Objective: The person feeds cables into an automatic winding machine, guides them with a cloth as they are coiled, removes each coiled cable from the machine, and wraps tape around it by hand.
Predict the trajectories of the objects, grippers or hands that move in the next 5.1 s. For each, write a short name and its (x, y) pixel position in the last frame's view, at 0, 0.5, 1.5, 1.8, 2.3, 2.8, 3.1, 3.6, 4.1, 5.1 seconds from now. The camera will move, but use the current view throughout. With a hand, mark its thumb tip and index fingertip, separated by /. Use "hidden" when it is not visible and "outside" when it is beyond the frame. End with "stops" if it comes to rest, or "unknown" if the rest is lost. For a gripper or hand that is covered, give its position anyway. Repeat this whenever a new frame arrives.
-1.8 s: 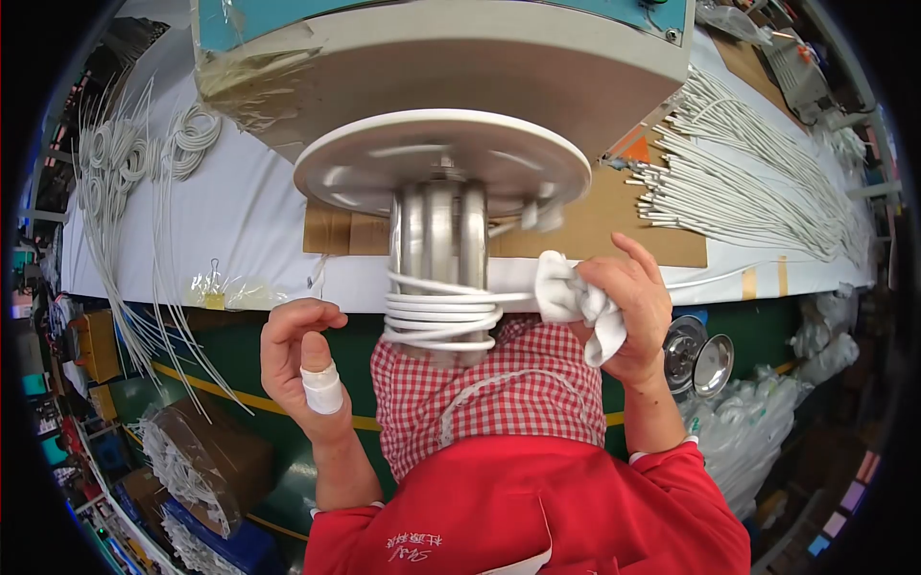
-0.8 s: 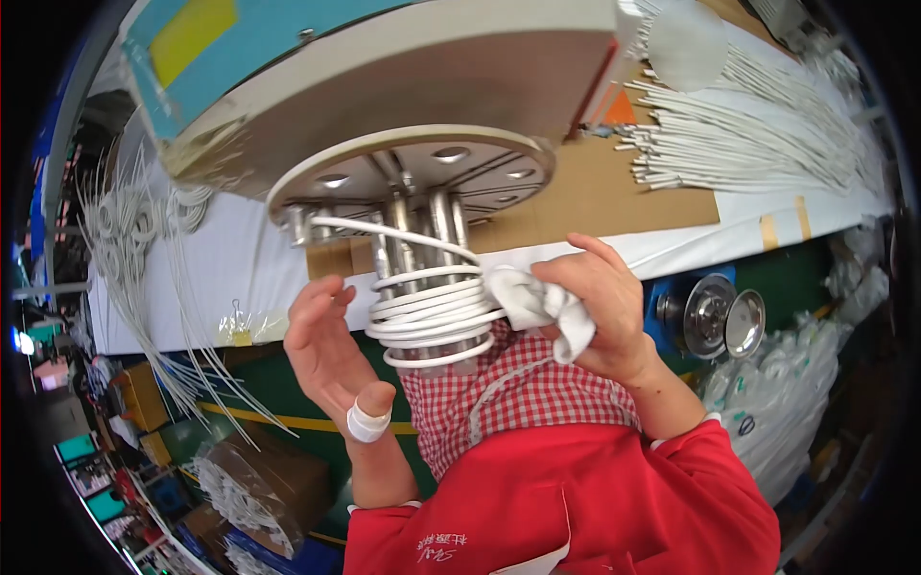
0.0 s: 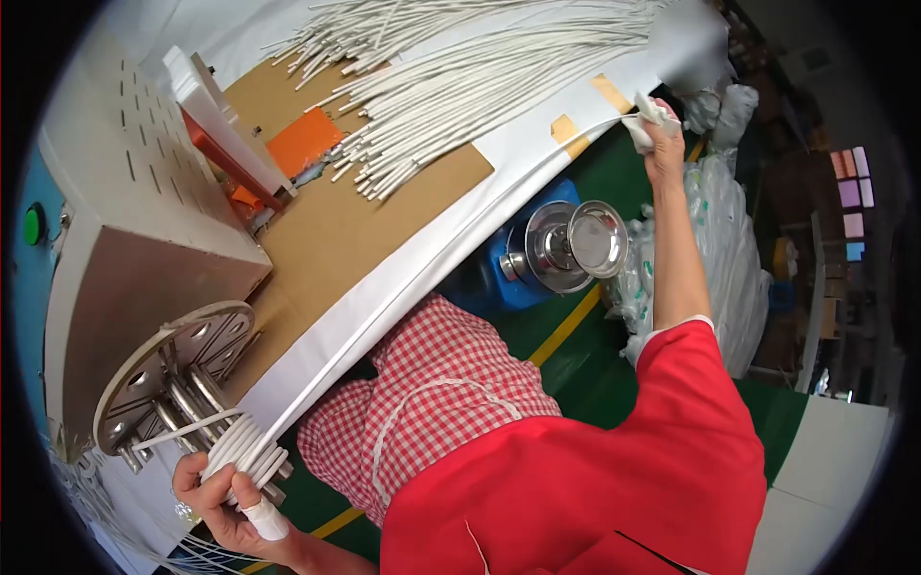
white cable: (246, 454) (242, 455) (237, 461) (226, 462) (252, 457) (359, 455) (310, 291) (334, 319) (318, 348) (344, 415)
white cloth: (648, 122) (599, 228) stops
left hand: (235, 474)/(229, 472) (240, 474)/(202, 460) (188, 483)/(191, 431) (253, 477)/(175, 432) (293, 463)/(222, 444) (387, 487)/(334, 461) (341, 293)/(316, 280) (334, 306)/(339, 327) (339, 344)/(334, 358) (299, 396)/(316, 390)
right hand: (642, 119)/(654, 101) (585, 211)/(593, 179) (244, 423)/(223, 388) (248, 426)/(235, 400) (274, 424)/(250, 411) (368, 467)/(336, 422) (307, 295)/(294, 232) (316, 309)/(292, 289) (312, 324)/(303, 316) (175, 113)/(201, 96)

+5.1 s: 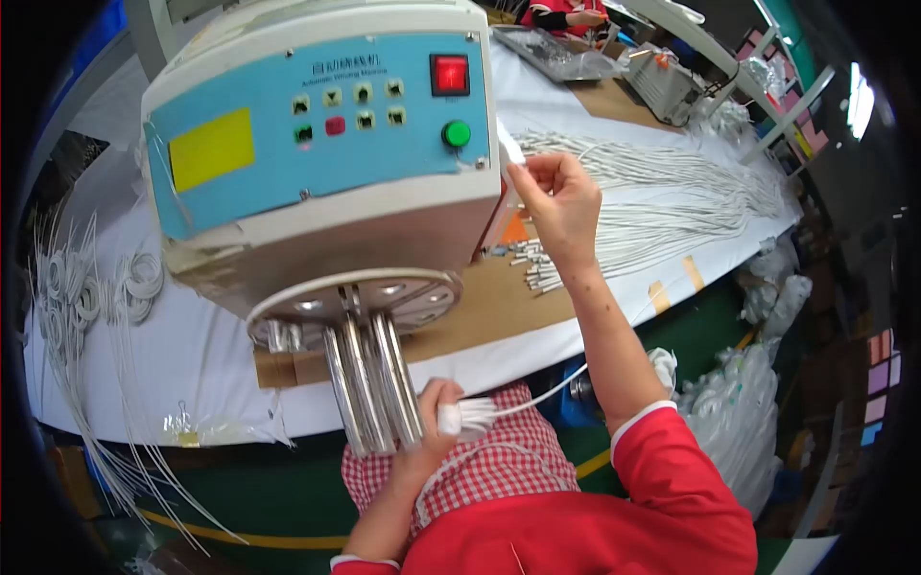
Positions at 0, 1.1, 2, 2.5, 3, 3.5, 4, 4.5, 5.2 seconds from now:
white cable: (472, 417) (467, 415) (534, 422) (497, 372) (509, 389) (479, 451) (487, 466) (483, 469) (492, 483)
white tape strip: (511, 148) (505, 143) (555, 399) (497, 411) (493, 456) (489, 499) (487, 431) (503, 458) (498, 461)
left hand: (449, 387)/(453, 392) (450, 389)/(447, 402) (525, 405)/(526, 394) (466, 335)/(473, 325) (478, 365)/(486, 365) (473, 441)/(460, 456) (487, 471)/(477, 449) (481, 467)/(467, 454) (513, 506)/(490, 481)
right hand: (513, 167)/(525, 169) (524, 161)/(532, 162) (578, 414)/(574, 355) (511, 428)/(493, 420) (486, 420)/(468, 408) (494, 498)/(480, 493) (482, 410)/(473, 420) (476, 460)/(482, 449) (492, 473)/(505, 474)

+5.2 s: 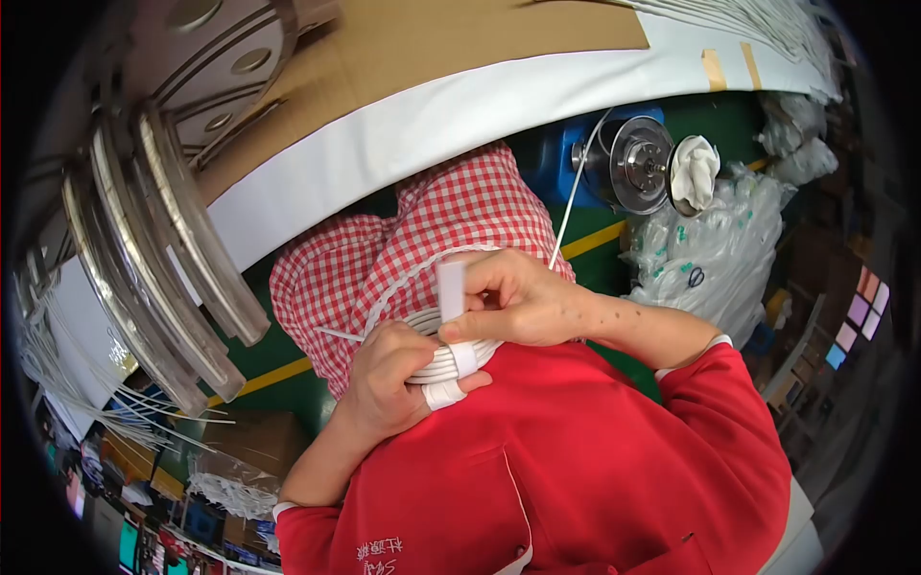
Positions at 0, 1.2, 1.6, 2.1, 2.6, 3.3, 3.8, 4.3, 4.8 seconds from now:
white cable: (446, 349) (443, 330) (410, 316) (417, 336) (433, 331) (434, 314) (464, 350) (648, 351) (384, 322)
white tape strip: (455, 309) (436, 327) (418, 317) (419, 304) (448, 315) (445, 306) (475, 343) (623, 464) hidden
left hand: (482, 385)/(440, 354) (458, 352)/(432, 324) (380, 255)/(407, 322) (396, 259)/(417, 324) (467, 352)/(431, 322) (462, 332)/(429, 308) (514, 381)/(454, 344) (609, 484)/(539, 350) (405, 225)/(417, 221)
right hand: (444, 336)/(468, 332) (415, 265)/(412, 260) (452, 312)/(430, 305) (434, 330)/(430, 324) (444, 320)/(449, 309) (449, 308)/(452, 303) (478, 346)/(480, 325) (703, 234)/(577, 223) (397, 401)/(366, 369)

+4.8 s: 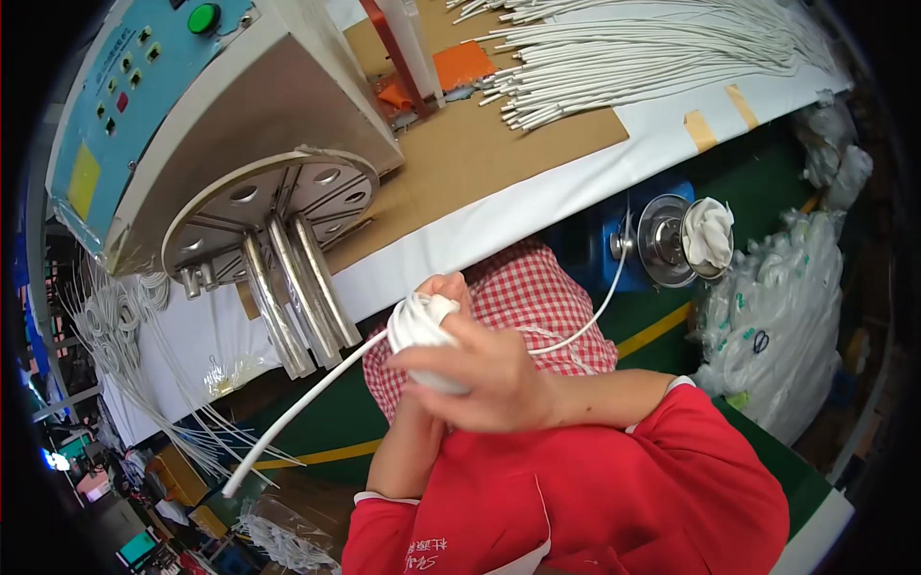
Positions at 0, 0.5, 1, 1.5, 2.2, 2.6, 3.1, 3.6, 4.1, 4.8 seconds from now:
white cable: (427, 342) (435, 343) (423, 372) (279, 474) (263, 403) (152, 272) hidden hidden hidden (147, 276)
white cable: hidden hidden hidden hidden hidden hidden hidden hidden (697, 134) (257, 284)
left hand: (447, 295)/(455, 294) (450, 313)/(450, 320) (446, 384)/(453, 381) (335, 486)/(358, 481) (304, 406)/(311, 384) (171, 329)/(189, 309) (195, 390)/(186, 376) (230, 348)/(233, 337) (187, 338)/(193, 327) (204, 358)/(240, 364)
right hand: (425, 377)/(409, 349) (446, 353)/(428, 327) (472, 328)/(453, 310) (309, 430)/(297, 429) (282, 405)/(268, 368) (394, 367)/(392, 347) (364, 428)/(356, 415) (620, 106)/(620, 98) (689, 122)/(693, 122) (227, 317)/(249, 305)

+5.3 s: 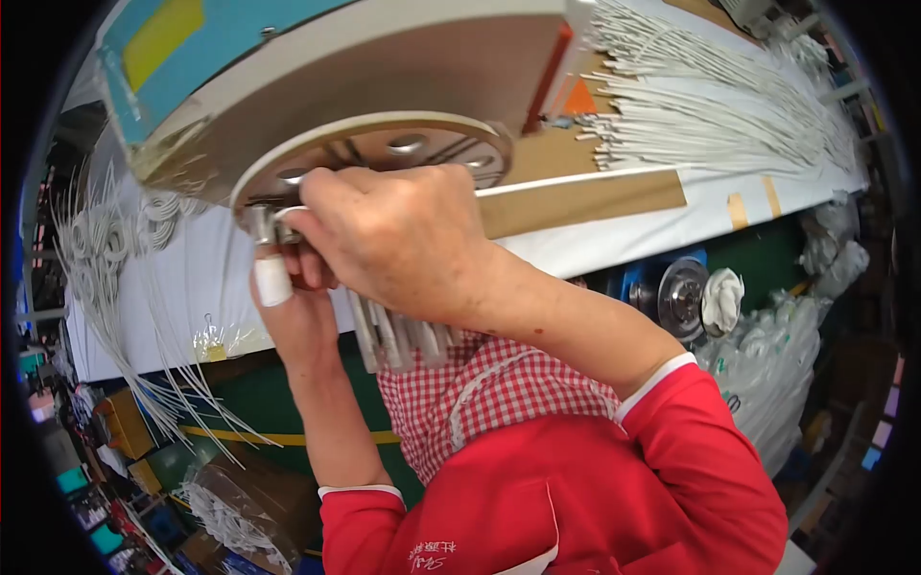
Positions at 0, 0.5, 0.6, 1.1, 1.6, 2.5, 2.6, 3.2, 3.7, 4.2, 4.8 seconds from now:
white cable: (482, 193) (553, 173) (553, 173) (478, 179) (449, 232) (415, 286) (425, 285) (433, 277) (424, 274) (423, 274) (350, 300)
white cloth: (722, 299) (725, 294) (719, 293) (692, 282) (514, 238) (537, 252) (534, 253) (529, 256) (521, 266) (511, 279) (776, 166)
left hand: (256, 251)/(280, 248) (261, 314)/(282, 326) (249, 306)/(269, 323) (352, 249)/(353, 192) (469, 138)/(472, 46) (270, 359)/(273, 352) (267, 357)/(270, 349) (313, 342)/(316, 340) (314, 336)/(315, 330) (347, 327)/(326, 310) (404, 311)/(385, 304)
right hand: (312, 235)/(334, 217) (724, 278)/(742, 263) (714, 301)/(732, 284) (689, 293)/(699, 261) (521, 261)/(517, 229) (534, 271)/(527, 247) (530, 269)/(521, 246) (523, 271)/(510, 242) (510, 284)/(498, 253) (503, 291)/(487, 265) (772, 180)/(773, 156)

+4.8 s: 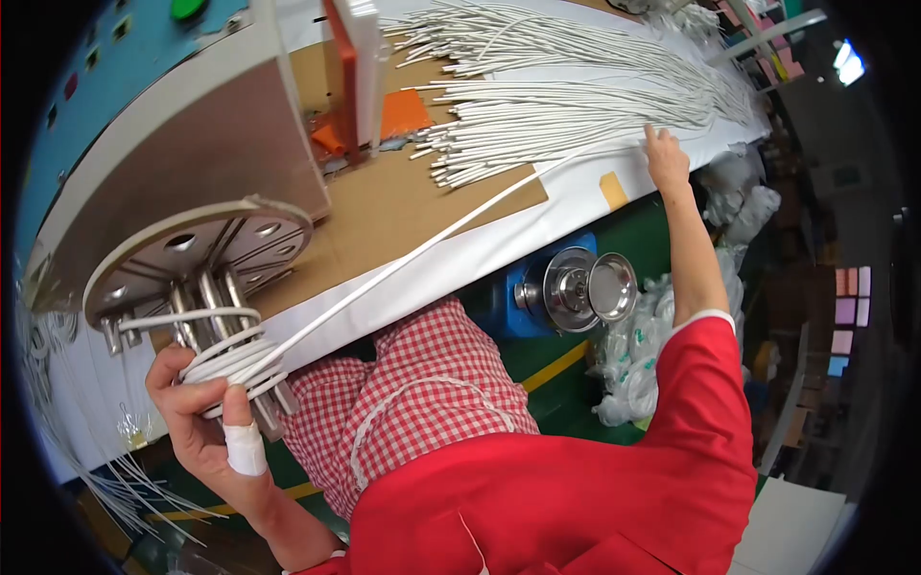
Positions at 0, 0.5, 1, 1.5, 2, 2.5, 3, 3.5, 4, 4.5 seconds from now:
white cable: (235, 365) (240, 366) (230, 367) (233, 365) (251, 361) (352, 469) (397, 282) (410, 329) (385, 298) (386, 300)
white cloth: (655, 135) (640, 259) (612, 284) stops
left hand: (235, 392)/(217, 389) (228, 395)/(215, 393) (220, 392)/(170, 326) (222, 392)/(156, 354) (330, 410)/(231, 322) (346, 492)/(315, 455) (425, 282)/(402, 251) (435, 307)/(409, 306) (386, 257)/(371, 266) (383, 284)/(379, 291)
right hand: (653, 151)/(651, 126) (644, 256)/(661, 230) (286, 369)/(237, 331) (275, 371)/(266, 284) (281, 338)/(253, 317) (376, 463)/(345, 411) (383, 257)/(406, 187) (392, 302)/(375, 268) (382, 232)/(367, 229) (392, 253)/(370, 249)

